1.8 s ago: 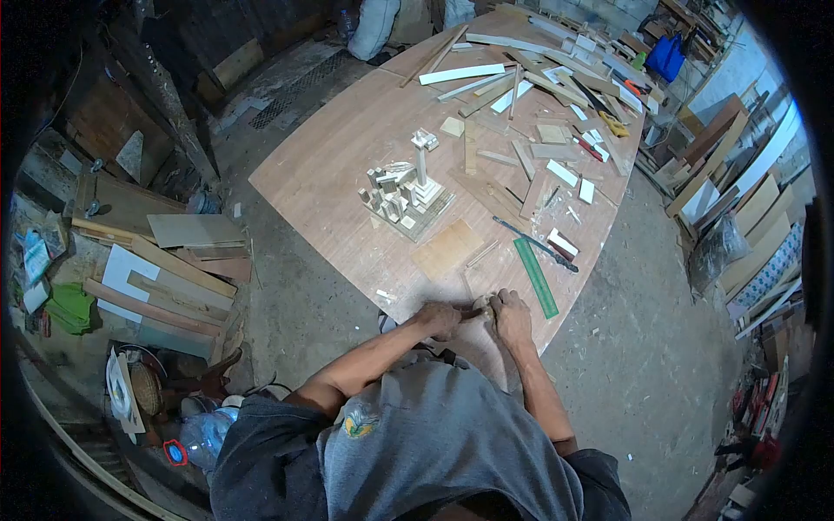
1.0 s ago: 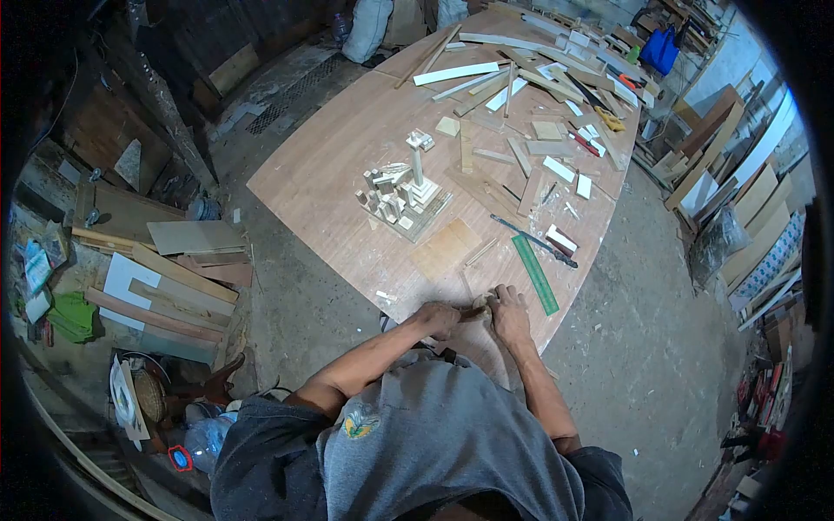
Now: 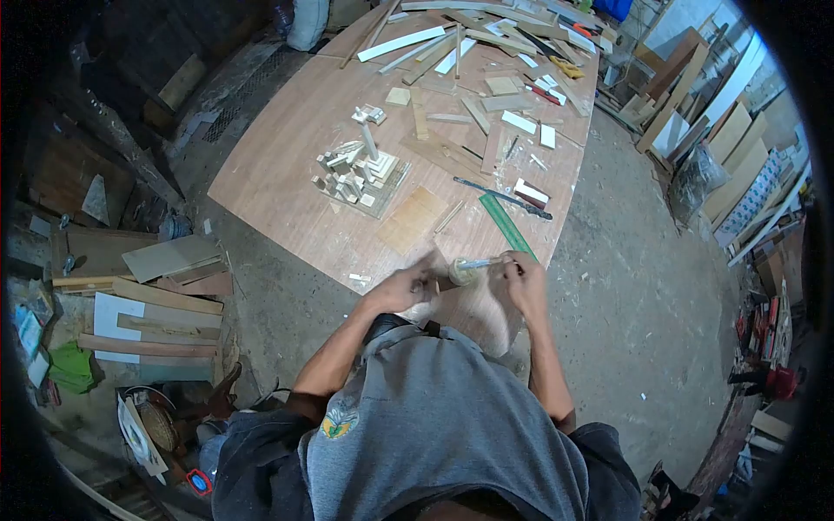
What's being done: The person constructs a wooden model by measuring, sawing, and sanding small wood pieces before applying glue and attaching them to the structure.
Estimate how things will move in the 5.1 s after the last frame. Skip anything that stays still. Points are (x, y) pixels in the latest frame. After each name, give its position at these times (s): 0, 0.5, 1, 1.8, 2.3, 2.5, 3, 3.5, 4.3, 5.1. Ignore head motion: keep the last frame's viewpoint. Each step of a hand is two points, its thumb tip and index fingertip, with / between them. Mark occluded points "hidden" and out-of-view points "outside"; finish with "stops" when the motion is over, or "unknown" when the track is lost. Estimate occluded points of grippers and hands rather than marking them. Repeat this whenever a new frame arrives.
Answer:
small wooden tower block: (431, 285) (442, 261) (445, 266) (448, 269) (441, 267) (437, 267) (425, 257) (424, 234) stops
thin glue applicator stick: (482, 263) (470, 257) (469, 260) (481, 260) (481, 238) (466, 246) (479, 230) (463, 221) (451, 220) (451, 216)
left hand: (429, 293)/(434, 269) (432, 277)/(442, 245) (432, 279)/(442, 248) (437, 280)/(447, 252) (435, 267)/(446, 247) (431, 262)/(442, 241) (433, 240)/(423, 230) (438, 239)/(415, 226) (436, 233)/(419, 217) (438, 241)/(424, 222)
right hand: (505, 260)/(501, 257) (504, 268)/(497, 256) (505, 270)/(500, 259) (519, 261)/(511, 254) (514, 239)/(505, 241) (501, 242)/(493, 245) (512, 237)/(503, 237) (484, 243)/(482, 239) (466, 250)/(466, 252) (475, 242)/(473, 237)

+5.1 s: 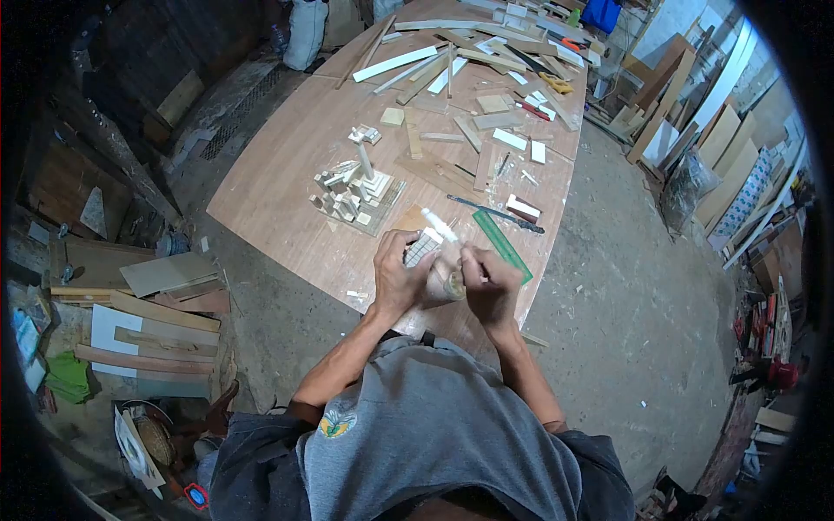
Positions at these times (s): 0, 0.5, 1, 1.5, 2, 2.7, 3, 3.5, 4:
small wooden tower block: (421, 249) (428, 244) (428, 255) (379, 253) (343, 239) (348, 241) (371, 217) (364, 212) (359, 211)
thin glue applicator stick: (444, 231) (453, 235) (472, 215) (467, 278) hidden hidden hidden hidden hidden
left hand: (433, 256)/(419, 237) (437, 252)/(420, 235) (421, 250)/(417, 233) (361, 238)/(380, 229) (347, 217)/(361, 224) (353, 229)/(360, 237) (329, 232)/(334, 240) (285, 290)/(289, 296) (275, 288)/(278, 293)
right hand: (468, 254)/(466, 250) (473, 267)/(471, 266) (491, 247)/(489, 243) (481, 279)/(481, 276) (450, 288)/(452, 282) (359, 248)/(353, 225) (366, 228)/(367, 219) (359, 219)/(364, 215) (356, 218)/(364, 213)

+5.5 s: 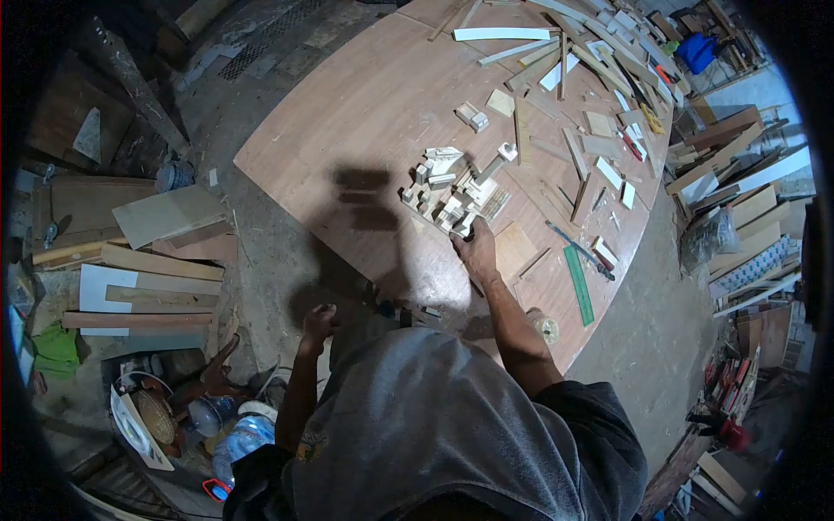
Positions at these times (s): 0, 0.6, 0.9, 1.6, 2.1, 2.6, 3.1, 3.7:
left hand: (333, 306)/(333, 308) (333, 307)/(332, 308) (334, 307)/(334, 309) (332, 307)/(332, 310) (338, 311)/(338, 320) (562, 418)/(565, 406) (501, 392)/(496, 386) (475, 449)/(504, 419)
right hand: (454, 235)/(469, 223) (457, 234)/(464, 220) (457, 235)/(463, 219) (456, 235)/(463, 218) (462, 249)/(479, 223) (465, 346)/(470, 342) (486, 387)/(486, 383) (492, 449)/(492, 426)

